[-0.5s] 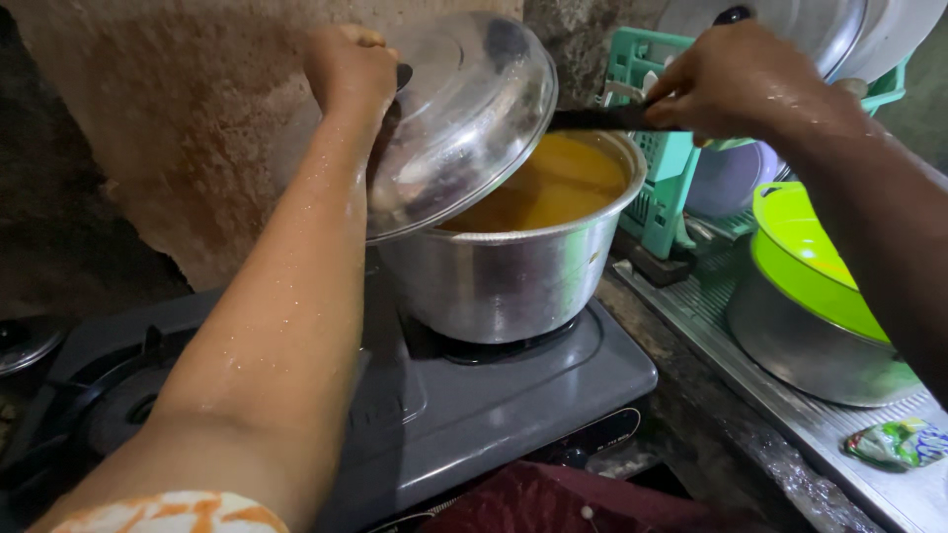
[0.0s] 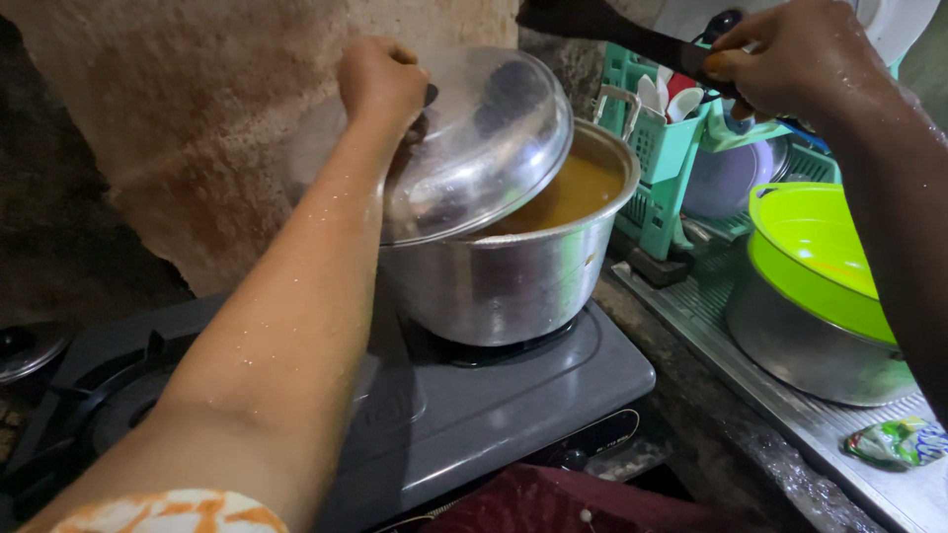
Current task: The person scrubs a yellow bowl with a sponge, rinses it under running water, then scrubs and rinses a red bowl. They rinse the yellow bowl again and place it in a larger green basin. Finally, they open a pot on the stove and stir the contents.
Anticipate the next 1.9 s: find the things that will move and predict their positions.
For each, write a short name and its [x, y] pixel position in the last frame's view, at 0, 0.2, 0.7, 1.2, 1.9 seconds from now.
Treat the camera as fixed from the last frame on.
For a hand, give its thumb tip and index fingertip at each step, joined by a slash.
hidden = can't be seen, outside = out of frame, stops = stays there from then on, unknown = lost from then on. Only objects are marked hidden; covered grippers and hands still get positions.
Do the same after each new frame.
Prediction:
round metal pot lid: [430, 141] [443, 147] [445, 144] [472, 145] [479, 159]
black cooking spoon: [652, 44] [656, 42] [654, 45] [651, 47] [584, 68]
left hand: [418, 72]/[412, 65] [440, 81]/[442, 73] [458, 71]/[451, 68] [483, 76]/[473, 66] [483, 87]/[476, 84]
right hand: [715, 64]/[722, 53] [720, 62]/[721, 53] [719, 65]/[721, 58] [714, 69]/[714, 59] [626, 120]/[639, 87]

